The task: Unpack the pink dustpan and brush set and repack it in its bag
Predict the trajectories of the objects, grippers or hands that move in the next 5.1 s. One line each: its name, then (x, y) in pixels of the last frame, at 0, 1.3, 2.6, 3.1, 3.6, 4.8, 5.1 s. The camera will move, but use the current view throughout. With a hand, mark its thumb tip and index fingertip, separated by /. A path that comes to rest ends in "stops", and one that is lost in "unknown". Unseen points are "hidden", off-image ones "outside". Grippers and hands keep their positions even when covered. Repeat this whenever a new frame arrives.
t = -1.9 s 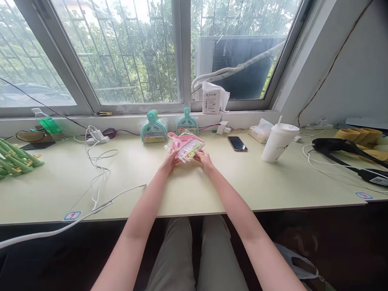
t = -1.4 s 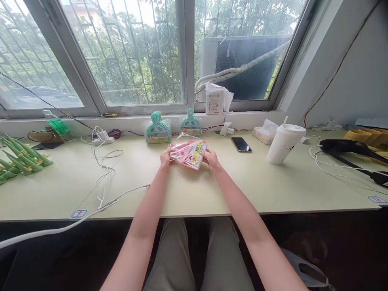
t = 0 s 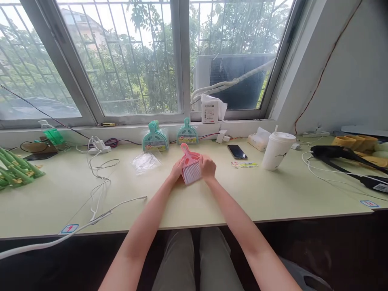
pink dustpan: (191, 162) (173, 160) (187, 171) (204, 175) (205, 174) stops
pink hand brush with white bristles: (191, 165) (212, 154) (215, 176) (208, 169) (204, 172) stops
left hand: (185, 158)/(189, 158) (168, 160)/(167, 152) (174, 167)/(172, 172) (193, 167)/(193, 173) (186, 170)/(191, 167) (186, 171)/(190, 172) (187, 171)/(190, 173)
right hand: (201, 156)/(198, 161) (214, 148)/(215, 149) (208, 171)/(210, 165) (209, 162)/(210, 157) (201, 171)/(199, 165) stops

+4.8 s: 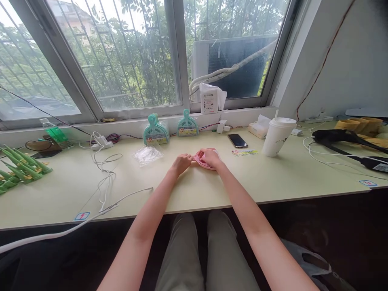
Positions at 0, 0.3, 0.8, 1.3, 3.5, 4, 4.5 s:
pink dustpan: (205, 162) (206, 161) (205, 160) (196, 151) (188, 147) (191, 147) (195, 150)
pink hand brush with white bristles: (204, 159) (204, 159) (204, 158) (197, 155) (189, 150) (191, 148) (194, 151)
colorful paper label card: (245, 153) (245, 153) (245, 153) (245, 153) (193, 156) (196, 154) (198, 156)
left hand: (187, 161)/(191, 162) (188, 161)/(191, 163) (188, 161)/(193, 161) (198, 152)/(193, 145) (191, 156)/(187, 146) (189, 149)/(188, 144) (166, 151)/(169, 160)
right hand: (203, 159)/(198, 156) (202, 159)/(198, 157) (203, 159)/(198, 157) (197, 148)/(196, 144) (194, 150)/(200, 141) (198, 152)/(199, 149) (199, 154)/(201, 150)

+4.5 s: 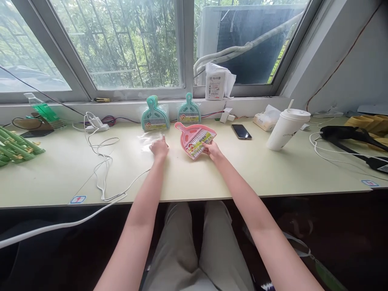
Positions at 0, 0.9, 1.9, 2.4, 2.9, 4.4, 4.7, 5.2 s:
pink dustpan: (196, 138) (193, 146) (193, 144) (196, 144) (191, 145) (193, 137) (192, 136) (194, 133)
clear plastic bag: (150, 141) (163, 142) (162, 144) (163, 142) (163, 144) (170, 125) (173, 125) (181, 124)
left hand: (165, 137)/(168, 148) (169, 145)/(169, 142) (163, 145)/(169, 137) (165, 146)/(171, 133) (165, 146)/(166, 139) (161, 127)/(160, 126) (174, 135)/(173, 127) (178, 134)/(182, 129)

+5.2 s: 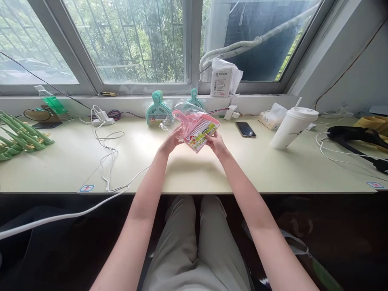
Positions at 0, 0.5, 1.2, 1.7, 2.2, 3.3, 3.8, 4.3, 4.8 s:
pink dustpan: (198, 129) (199, 127) (201, 124) (202, 125) (203, 126) (203, 126) (193, 130) (188, 132) (195, 137)
pink hand brush with white bristles: (197, 129) (199, 127) (201, 125) (202, 126) (203, 126) (203, 127) (192, 130) (187, 131) (194, 136)
clear plastic bag: (186, 119) (193, 123) (199, 123) (200, 125) (201, 126) (202, 127) (192, 133) (187, 134) (195, 138)
colorful paper label card: (202, 136) (204, 135) (206, 134) (207, 135) (209, 134) (208, 135) (197, 137) (191, 137) (197, 142)
left hand: (182, 129)/(186, 124) (193, 134)/(196, 134) (196, 134)/(198, 130) (198, 137)/(199, 133) (199, 137)/(201, 135) (197, 140)/(200, 135) (184, 136)/(187, 134) (177, 135)/(182, 135) (185, 143)/(191, 143)
right hand: (203, 134)/(207, 130) (204, 133)/(207, 131) (207, 133)/(210, 130) (208, 133)/(211, 131) (211, 133)/(212, 131) (211, 132)/(211, 131) (219, 136)/(215, 134) (206, 143)/(205, 132) (211, 136)/(209, 138)

